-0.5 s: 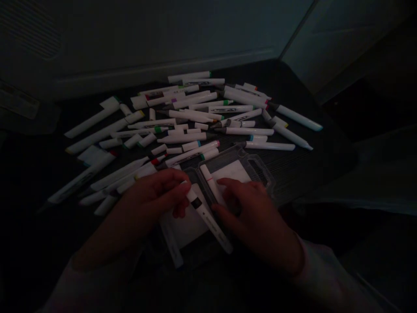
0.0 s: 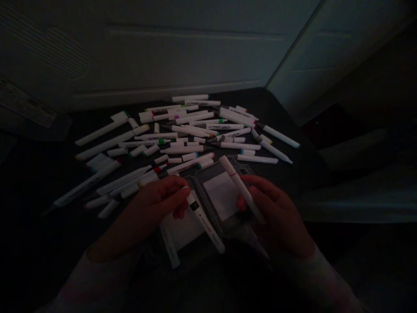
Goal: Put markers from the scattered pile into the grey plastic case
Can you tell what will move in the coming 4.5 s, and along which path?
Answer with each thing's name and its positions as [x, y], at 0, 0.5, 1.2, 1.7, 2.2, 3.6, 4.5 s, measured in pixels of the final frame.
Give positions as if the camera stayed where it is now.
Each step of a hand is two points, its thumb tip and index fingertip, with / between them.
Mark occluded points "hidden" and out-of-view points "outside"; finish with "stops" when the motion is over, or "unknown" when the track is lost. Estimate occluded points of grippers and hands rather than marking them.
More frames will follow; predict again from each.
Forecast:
white marker with pink end: [242, 190] [239, 189] [229, 190] [211, 196] [217, 193] [210, 199] [212, 203]
right hand: [247, 187]/[237, 181] [254, 198]/[240, 192] [234, 198]/[229, 194] [216, 198]/[211, 193] [221, 200]/[217, 189] [214, 203]/[208, 193] [228, 229]/[212, 211]

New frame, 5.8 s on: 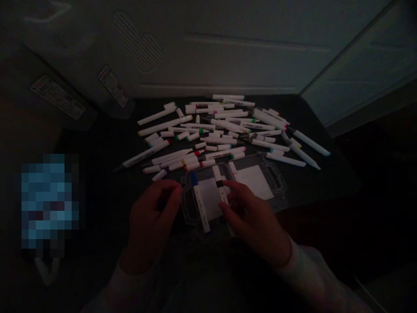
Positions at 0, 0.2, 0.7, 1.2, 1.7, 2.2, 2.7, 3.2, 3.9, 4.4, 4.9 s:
white marker with black band: [223, 197] [211, 196] [205, 200] stops
left hand: [180, 190]/[180, 189] [189, 199]/[191, 193] [192, 196]/[193, 189] [194, 198]/[195, 185] [196, 197]/[196, 186] [195, 197]/[195, 186] [195, 198]/[196, 184] [197, 199]/[202, 187] [197, 199]/[201, 185] [198, 200]/[204, 190] [199, 200]/[197, 183]
right hand: [223, 207]/[219, 186] [212, 205]/[209, 187] [205, 202]/[204, 189] [205, 204]/[204, 187] [210, 207]/[202, 188] [212, 210]/[203, 187] [213, 212]/[203, 188] [213, 211]/[203, 189] [227, 206]/[213, 197] [220, 211]/[209, 211] [214, 208]/[203, 201]

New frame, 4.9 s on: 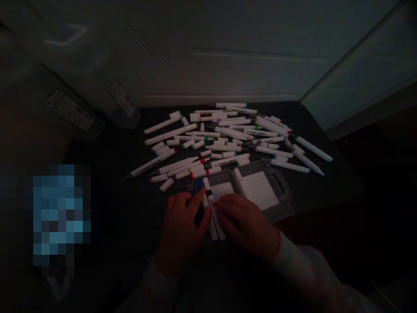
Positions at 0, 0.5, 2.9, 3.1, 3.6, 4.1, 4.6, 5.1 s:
left hand: [207, 208]/[204, 191] [206, 195]/[202, 180] unknown
right hand: [222, 216]/[211, 209] [218, 216]/[209, 209] [315, 179]/[302, 173] [311, 144]/[302, 141] [291, 143]/[284, 140] [293, 138]/[292, 132] [273, 126]/[267, 120] [229, 123]/[230, 126]

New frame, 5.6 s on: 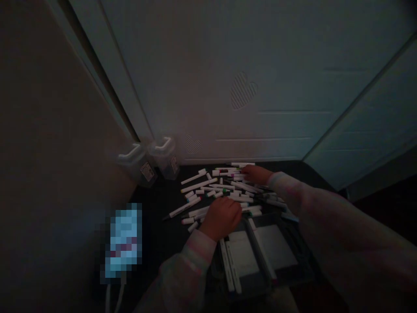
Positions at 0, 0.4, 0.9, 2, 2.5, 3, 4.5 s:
uncapped white marker with purple band: [244, 177] [248, 167] [291, 178] [290, 182] stops
white cap with pale purple end: [197, 225] [197, 225] [197, 225] [197, 225] [197, 225] [192, 235] [198, 223]
left hand: [240, 210]/[238, 212] [240, 209]/[238, 212] [209, 186]/[208, 185] [218, 192]/[217, 191] [191, 215]/[189, 209] [189, 237]/[193, 232] [204, 190]/[205, 182]
right hand: [242, 178]/[240, 175] [249, 170]/[247, 175] [297, 189]/[289, 185] [278, 179]/[287, 193] stops

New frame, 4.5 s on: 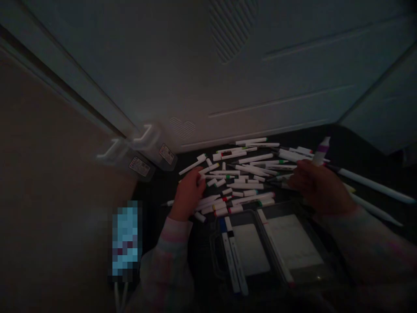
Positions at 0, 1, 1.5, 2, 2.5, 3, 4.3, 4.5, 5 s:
uncapped white marker with purple band: [317, 162] [331, 157] [327, 159] [331, 159] [331, 159] [324, 160] [391, 147] [339, 155] [297, 169]
white cap with green end: hidden hidden hidden hidden [248, 176] [285, 170] hidden hidden hidden
left hand: [203, 180]/[203, 170] [218, 178]/[219, 172] [262, 179]/[262, 181] [254, 181]/[254, 182] [248, 177]/[248, 176] [287, 174]/[287, 161] [264, 183]/[262, 180] [269, 185]/[266, 180] [269, 184]/[268, 178]
right hand: [294, 161]/[311, 178] [308, 154]/[317, 171] [305, 155]/[315, 172] [311, 153]/[317, 169] [312, 154]/[317, 170] [305, 155]/[311, 171] [367, 136]/[359, 153] [321, 149]/[320, 165] [286, 167]/[284, 176]

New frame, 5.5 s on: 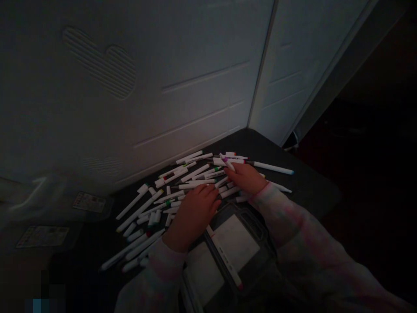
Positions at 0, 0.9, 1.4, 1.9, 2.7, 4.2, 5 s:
uncapped white marker with purple band: [231, 168] [257, 153] [248, 155] [317, 145] hidden [259, 189] [258, 181]
left hand: [220, 202]/[221, 193] [218, 206]/[216, 192] [215, 205]/[214, 190] [211, 201]/[209, 188] [234, 264]/[228, 260] [32, 207]/[45, 212] outside/[36, 176]
right hand: [225, 170]/[226, 177] [252, 155]/[249, 162] [244, 158]/[243, 164] [287, 140]/[282, 145] unknown

